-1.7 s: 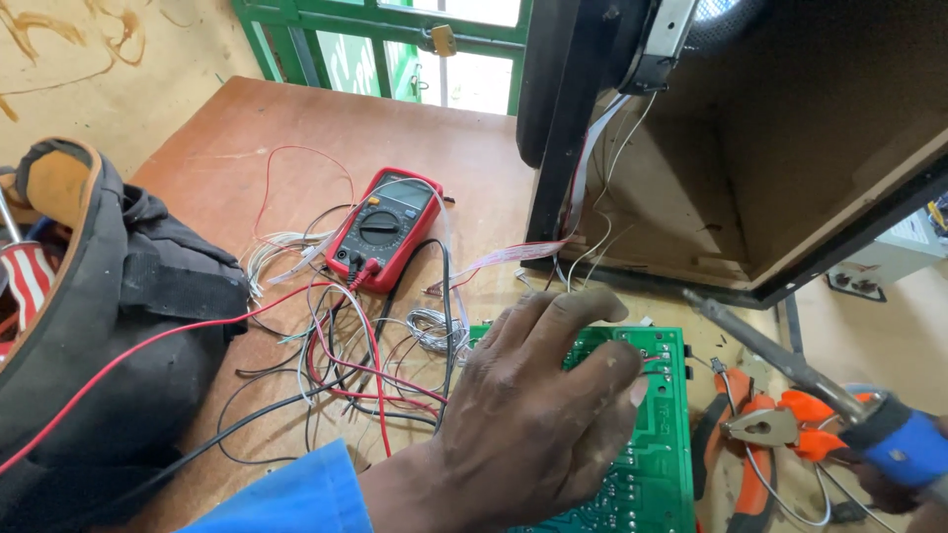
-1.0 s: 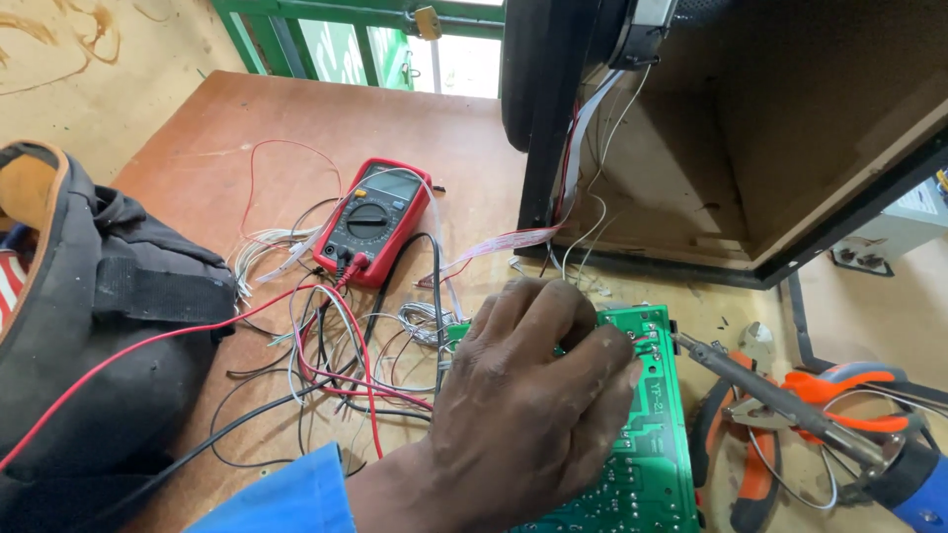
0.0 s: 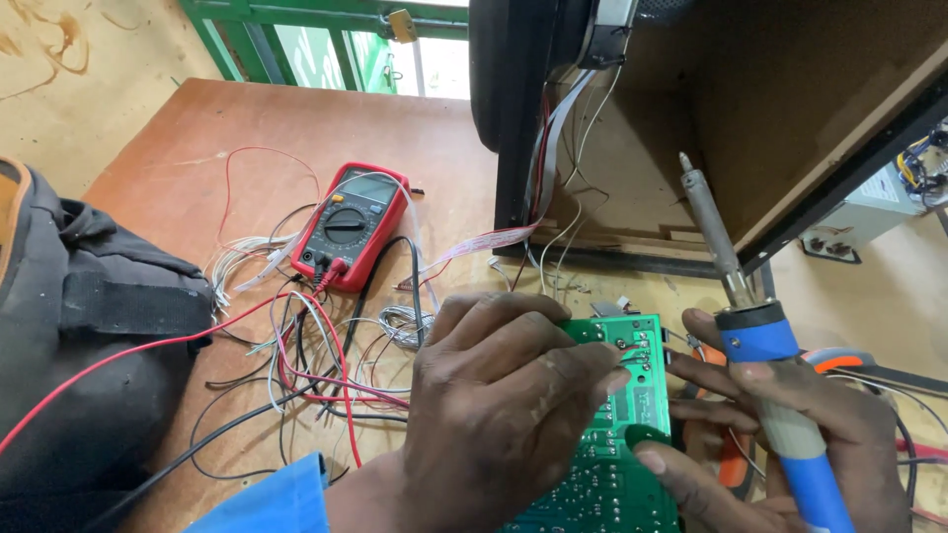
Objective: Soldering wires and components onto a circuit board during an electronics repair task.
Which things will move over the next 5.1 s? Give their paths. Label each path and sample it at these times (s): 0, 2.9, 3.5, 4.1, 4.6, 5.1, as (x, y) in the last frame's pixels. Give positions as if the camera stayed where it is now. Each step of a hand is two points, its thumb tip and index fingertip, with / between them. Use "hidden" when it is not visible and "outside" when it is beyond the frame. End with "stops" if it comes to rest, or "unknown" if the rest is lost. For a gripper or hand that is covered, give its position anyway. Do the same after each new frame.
blue soldering iron: (755, 333) hidden hidden hidden (815, 340) (742, 320)
green circuit board: (604, 444) (588, 445) (583, 447) (589, 445) (592, 451) (598, 468)
thin red and black wire: (630, 354) (609, 344) (604, 342) (607, 342) (608, 349) (613, 365)
left hand: (621, 365)/(614, 365) (599, 365)/(593, 360) (596, 364)/(588, 360) (601, 360)/(589, 361) (601, 367)/(587, 364) (607, 380)/(591, 378)

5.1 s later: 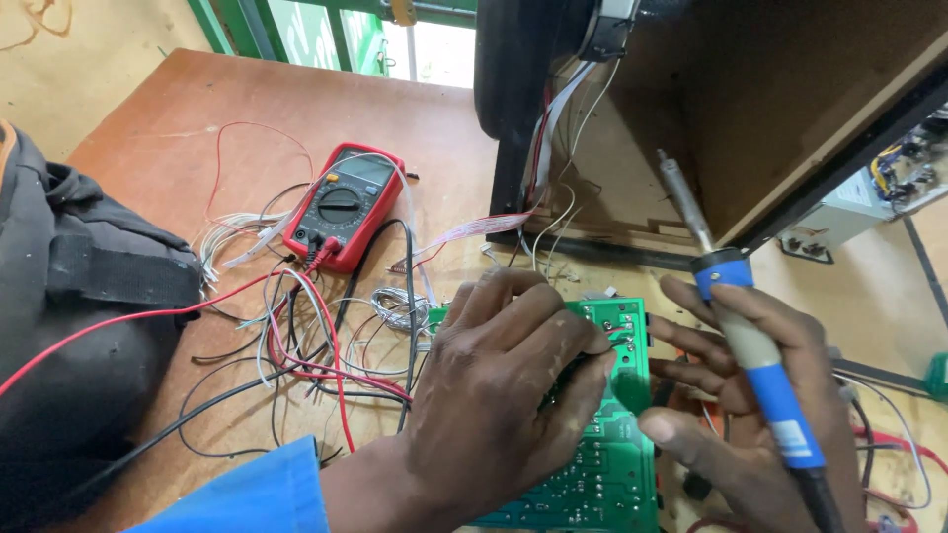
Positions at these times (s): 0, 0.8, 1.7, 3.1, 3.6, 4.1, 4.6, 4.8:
blue soldering iron: (733, 303) (728, 318) (759, 324) (730, 322) (744, 316) (816, 311) (884, 306) (861, 303)
green circuit board: (595, 437) (600, 436) (603, 413) (542, 424) (534, 429) (566, 437) stops
thin red and black wire: (616, 338) (620, 332) (595, 333) (530, 320) (445, 219) (412, 199) (383, 224) (376, 262)
left hand: (610, 352)/(596, 350) (604, 349)/(599, 340) (597, 340)/(590, 285) (461, 301)/(461, 254) (304, 63)/(275, 88) (183, 6)/(230, 47) (184, 50)/(230, 59) (224, 102)/(271, 94)
right hand: (653, 434)/(717, 298) (632, 424)/(701, 318) (640, 437)/(735, 339) (643, 418)/(698, 334) (646, 418)/(718, 319) unknown

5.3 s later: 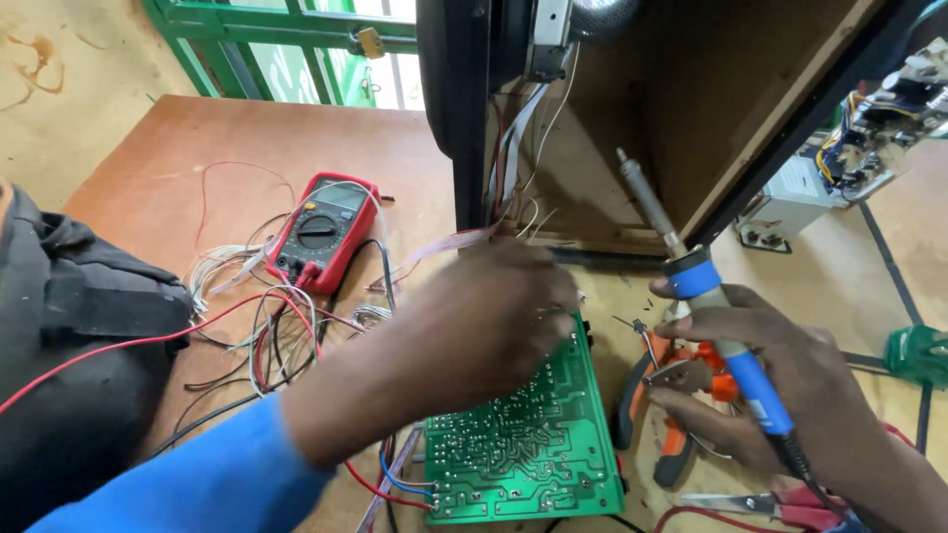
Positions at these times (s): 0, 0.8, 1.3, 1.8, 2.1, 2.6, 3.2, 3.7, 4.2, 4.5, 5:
blue soldering iron: (702, 296) (719, 292) (756, 285) (750, 299) (738, 315) (736, 351) (894, 411) outside outside hidden hidden
white wire: (696, 438) (677, 417) (541, 249) (403, 172) (379, 209) (241, 198) (469, 288) (586, 297) (593, 306) (531, 316) (425, 333)
left hand: (556, 318)/(547, 334) (612, 323)/(622, 341) (396, 114)/(409, 120) outside/(246, 18) outside (154, 147)/(213, 71) (732, 370)/(777, 306) (906, 372)/(904, 367) (720, 315)/(731, 300) (567, 253)/(569, 251) (456, 255)/(457, 276)
right hand: (656, 402)/(684, 320) (668, 394)/(704, 309) (723, 341)/(744, 307) (711, 370)/(728, 317) (727, 382)/(718, 341) (739, 436)/(720, 378) (927, 460)/(946, 396) outside outside (944, 397)/(877, 397) (693, 375)/(694, 344)

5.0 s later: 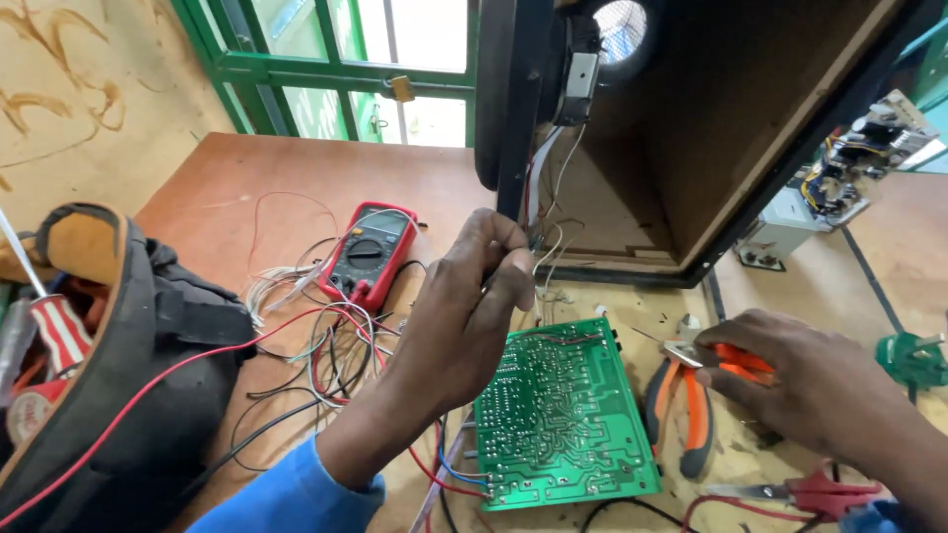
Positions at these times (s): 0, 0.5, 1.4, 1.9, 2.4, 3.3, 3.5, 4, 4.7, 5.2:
orange combination pliers: (726, 360) (741, 321) hidden hidden hidden (773, 339) stops
orange and grey side cutters: (681, 389) (681, 389) (646, 305) (624, 292) (644, 294) (644, 321) (644, 330) stops
white wire: (536, 303) (538, 306) (543, 349) (537, 343) (465, 292) (409, 278) (495, 183) (590, 267) (577, 330) (600, 357)
grey wire with black connector: hidden hidden (556, 257) (547, 250) (463, 197) (379, 61) (214, 183) (348, 240) hidden hidden
left hand: (519, 260)/(520, 278) (537, 266)/(539, 280) (549, 277)/(554, 280) (537, 268)/(549, 255) (460, 188)/(469, 159) (361, 78)/(349, 22) (66, 37)/(48, 19) (228, 216)/(200, 160) (533, 326)/(516, 345) (597, 374)/(590, 384)
right hand: (707, 374)/(706, 348) (713, 319)/(746, 327) (628, 330)/(634, 332) (608, 315)/(631, 328) (639, 319)/(661, 303) (528, 295)/(521, 316) (657, 196)/(636, 248) (724, 287)/(701, 310) (677, 360)/(641, 331) (618, 359)/(592, 347)

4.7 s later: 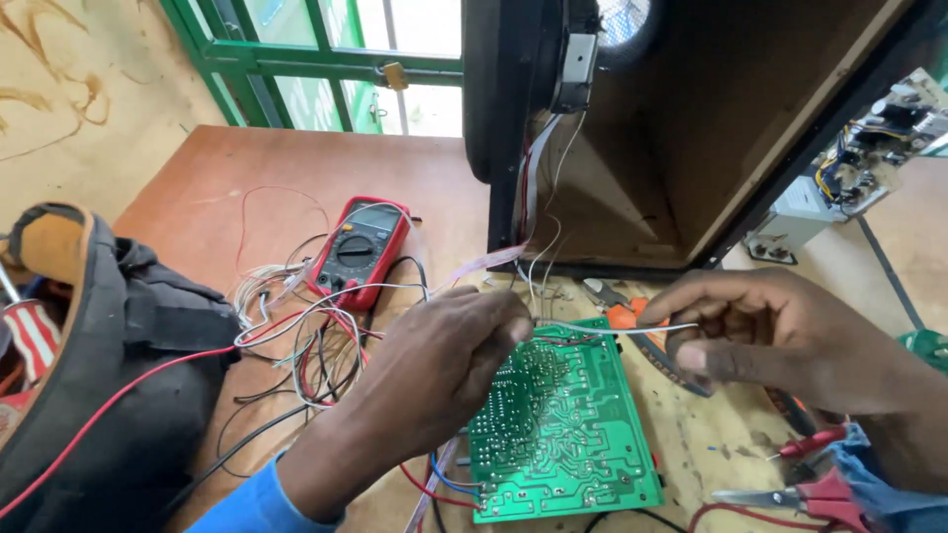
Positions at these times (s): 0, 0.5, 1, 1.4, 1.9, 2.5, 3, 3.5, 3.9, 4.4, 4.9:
orange combination pliers: (785, 403) (785, 403) (785, 403) (785, 403) (785, 403) (785, 403) (772, 363) (762, 336) (773, 309) (666, 372) (658, 373)
white wire: (570, 327) (593, 357) (593, 366) (596, 379) (585, 371) (563, 375) (543, 364) (520, 385) (561, 407) (588, 420) (590, 417)
left hand: (522, 325)/(504, 345) (589, 377)/(583, 387) (588, 383)/(588, 386) (587, 388)/(604, 361) (553, 349)/(559, 352) (543, 352)/(514, 247) (532, 329)/(475, 311) (514, 331)/(536, 301) (551, 355)/(561, 359) (577, 365)/(583, 371) (578, 366)/(586, 372)
right hand: (676, 357)/(640, 326) (613, 359)/(586, 345) (608, 354)/(596, 368) (610, 371)/(599, 384) (601, 368)/(599, 386) (593, 374)/(589, 385) (646, 318)/(666, 331) (760, 373)/(810, 374) (752, 337)/(754, 312) (661, 406)/(628, 387) (654, 406)/(622, 405)

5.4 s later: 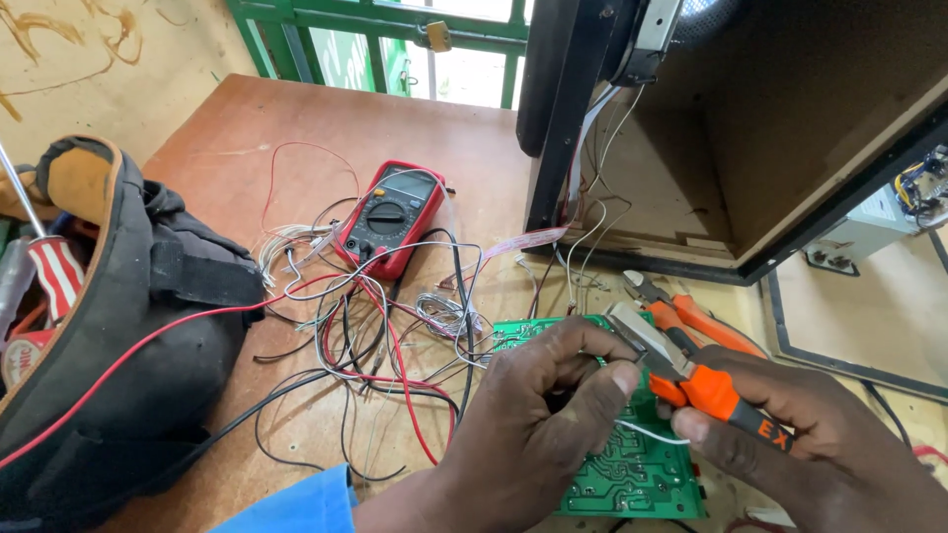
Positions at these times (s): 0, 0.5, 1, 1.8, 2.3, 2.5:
orange combination pliers: (696, 385) (700, 380) (721, 405) (747, 436) (842, 370) (871, 462)
white wire: (634, 426) (629, 435) (494, 332) (512, 312) (498, 298) (610, 466)
left hand: (628, 371)/(630, 382) (629, 373)/(624, 391) (672, 463)/(658, 478) (707, 501)/(689, 498) (646, 436)/(634, 452) (625, 390)/(610, 410)
right hand: (672, 418)/(640, 397) (702, 395)/(717, 419) outside/(686, 509) outside/(731, 519) (825, 369)/(838, 365) (747, 456)/(728, 430)

